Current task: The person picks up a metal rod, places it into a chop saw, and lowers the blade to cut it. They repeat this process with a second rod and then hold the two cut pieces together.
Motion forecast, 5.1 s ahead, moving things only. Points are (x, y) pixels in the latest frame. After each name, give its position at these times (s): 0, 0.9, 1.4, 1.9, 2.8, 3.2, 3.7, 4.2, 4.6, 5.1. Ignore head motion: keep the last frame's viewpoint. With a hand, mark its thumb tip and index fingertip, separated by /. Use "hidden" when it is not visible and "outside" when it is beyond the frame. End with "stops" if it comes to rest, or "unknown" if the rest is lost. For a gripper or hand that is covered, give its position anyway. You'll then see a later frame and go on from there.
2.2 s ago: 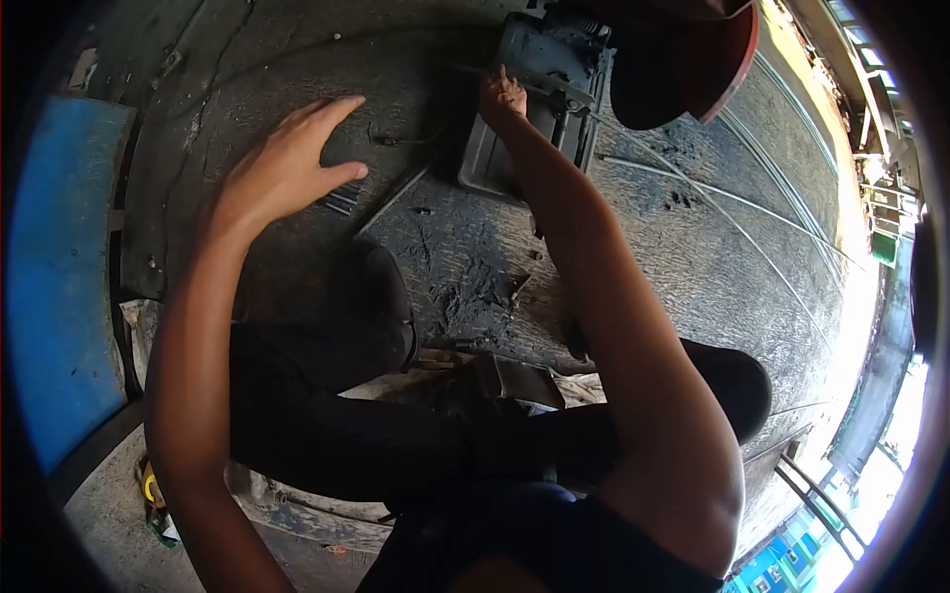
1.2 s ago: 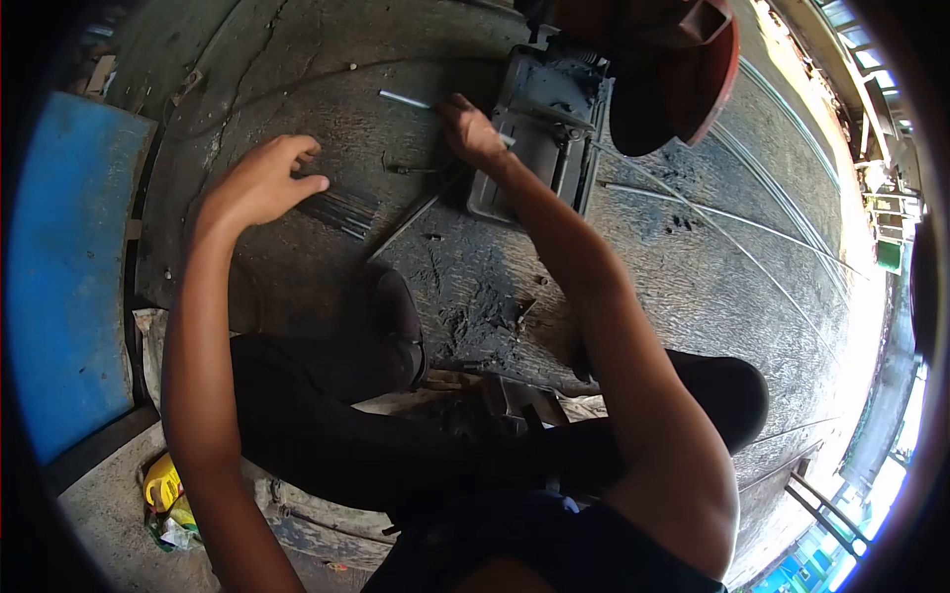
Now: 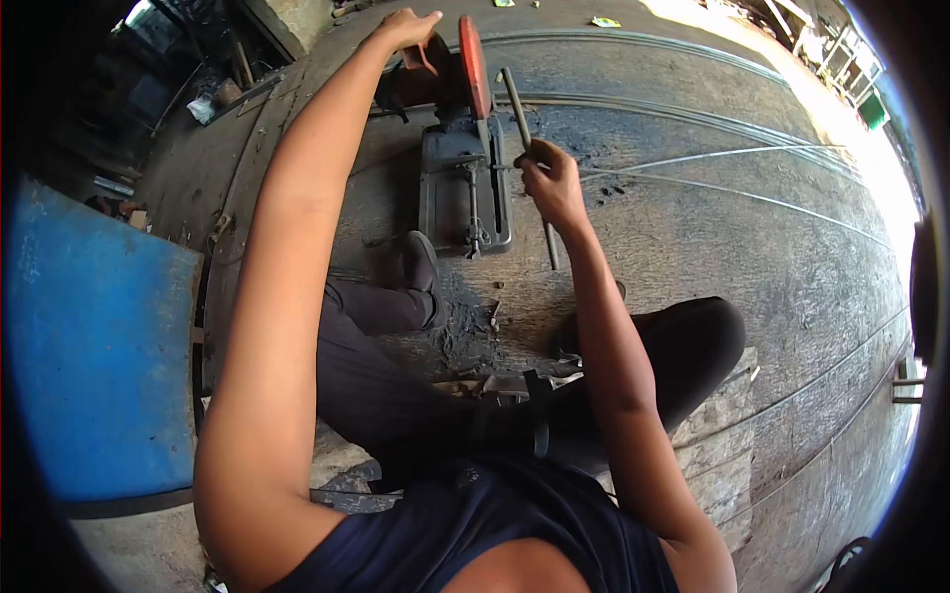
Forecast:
short metal rod: (533, 163) (548, 197) (529, 193) (516, 187) stops
red chop saw: (454, 96) (457, 109) (458, 113) stops
left hand: (446, 16)/(421, 27) (432, 50)/(435, 60) (435, 50)/(434, 55) stops
right hand: (524, 160)/(524, 145) (543, 184)/(534, 190) (528, 191)/(528, 203) (514, 186)/(516, 197) (512, 185)/(513, 194) (517, 188)/(516, 200) stops

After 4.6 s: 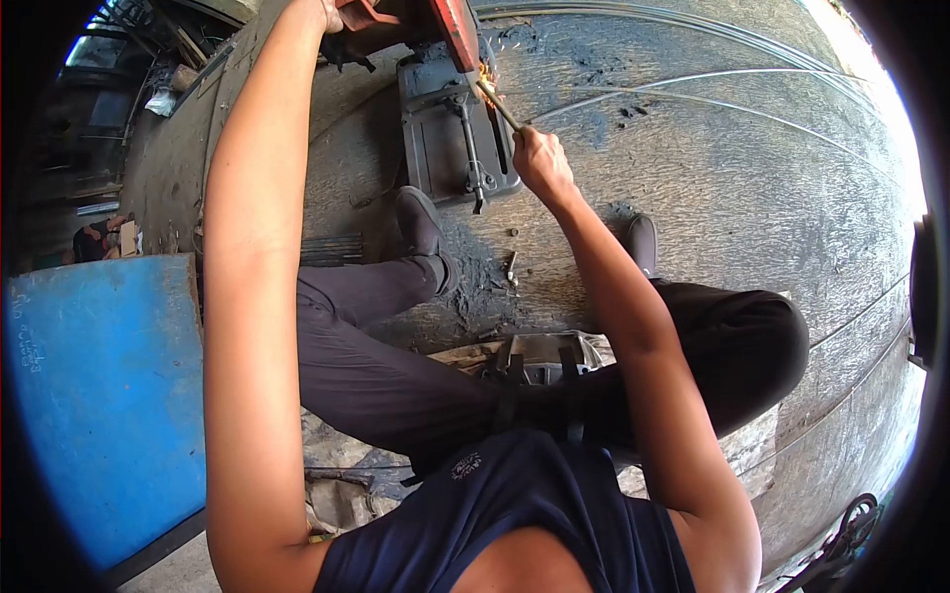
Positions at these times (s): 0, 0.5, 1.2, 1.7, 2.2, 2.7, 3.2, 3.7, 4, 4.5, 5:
short metal rod: (518, 130) (517, 132) (554, 149) (527, 135) (527, 129) (531, 124) (558, 74) (533, 64) stops
right hand: (517, 135)/(521, 144) (516, 131)/(520, 146) (550, 133)/(533, 145) (527, 132)/(520, 147) (528, 129)/(529, 136) (532, 129)/(531, 130) (552, 75)/(565, 74) (531, 63)/(543, 61) stops

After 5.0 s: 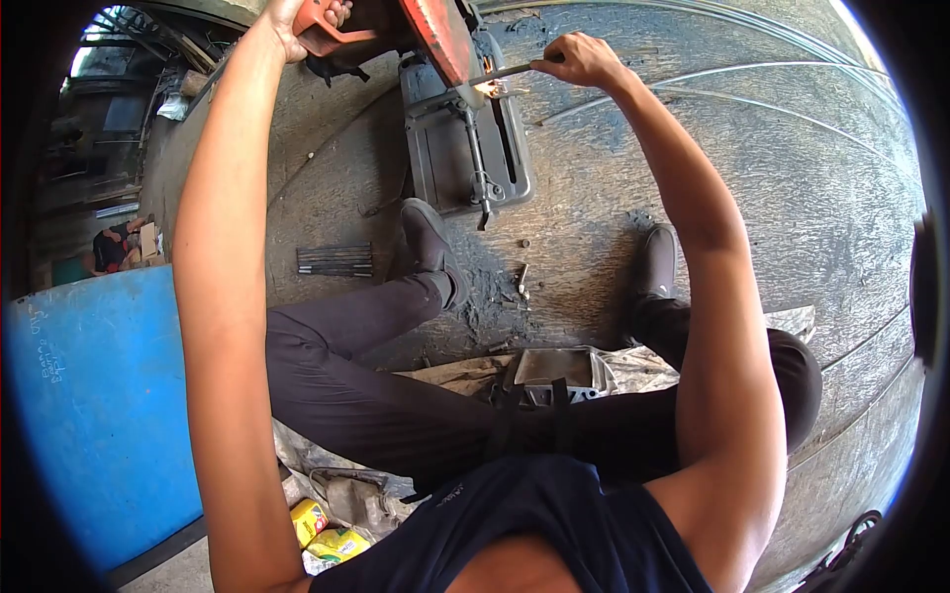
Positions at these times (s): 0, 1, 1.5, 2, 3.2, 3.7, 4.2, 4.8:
short metal rod: (537, 65) (613, 110) (626, 114) (624, 102) (608, 120) (600, 116) (590, 127) (530, 132)
right hand: (533, 66)/(554, 64) (611, 99)/(596, 92) (618, 109)/(606, 116) (638, 83)/(624, 93) (597, 124)/(585, 124) (602, 106)/(577, 110) (590, 106)/(569, 115) (530, 131)/(531, 141)

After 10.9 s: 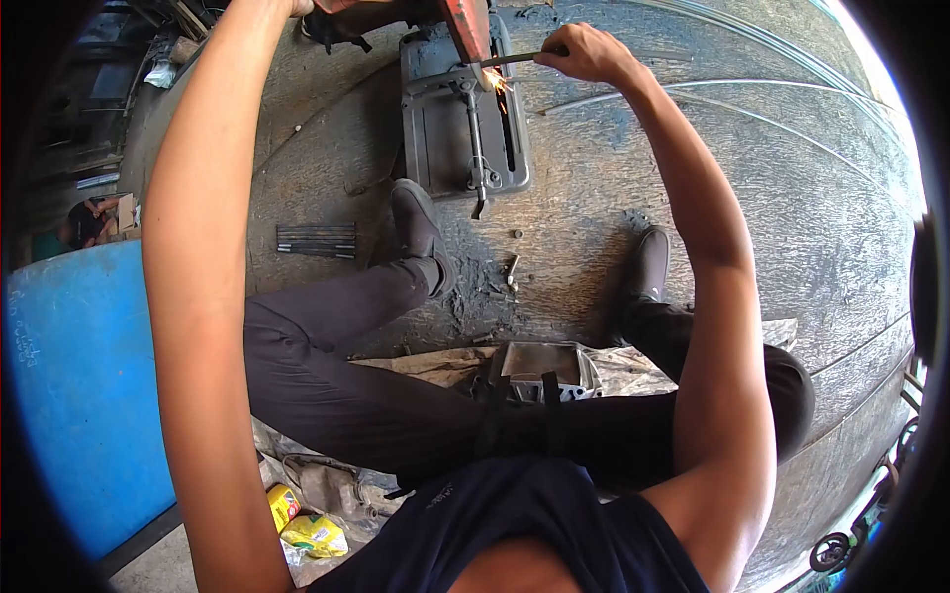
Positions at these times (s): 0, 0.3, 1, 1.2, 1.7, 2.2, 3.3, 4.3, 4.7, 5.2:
short metal rod: hidden hidden (750, 79) hidden (717, 4) outside outside (166, 159) (265, 195) (320, 212)

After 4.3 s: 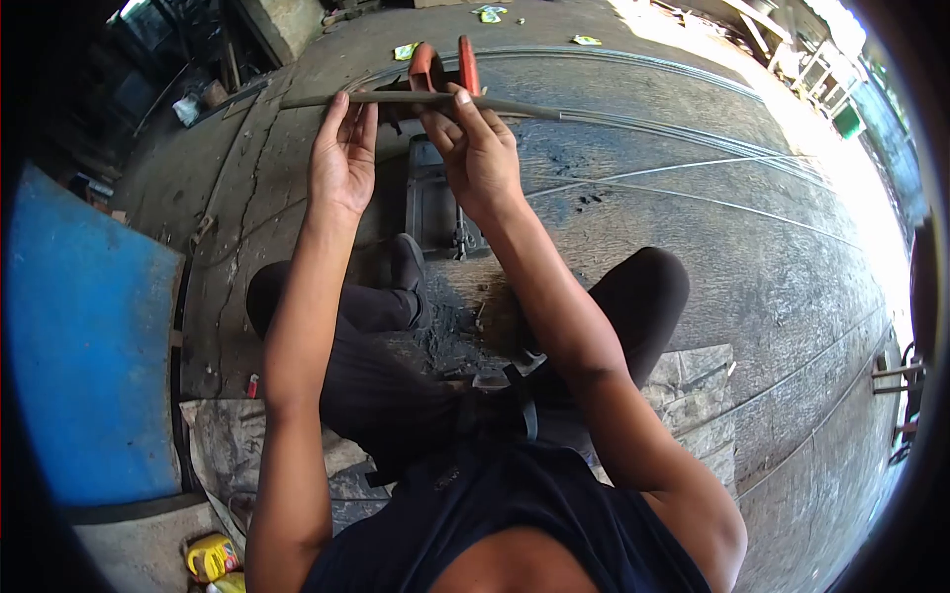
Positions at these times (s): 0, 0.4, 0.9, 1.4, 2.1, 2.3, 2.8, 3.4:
short metal rod: (422, 98) (388, 156) (357, 225) (316, 241) (326, 260) (319, 267) stops
left hand: (339, 97)/(348, 95) (292, 181)/(309, 184) (245, 216)/(247, 221) (241, 264)/(233, 263) (243, 270)/(234, 272) (244, 275)/(235, 269) (246, 274)/(237, 272) (246, 266)/(238, 271)
right hand: (462, 97)/(446, 88) (403, 145)/(396, 157) (355, 213)/(358, 220) (307, 241)/(312, 237) (326, 262)/(323, 254) (318, 262)/(314, 258) stops

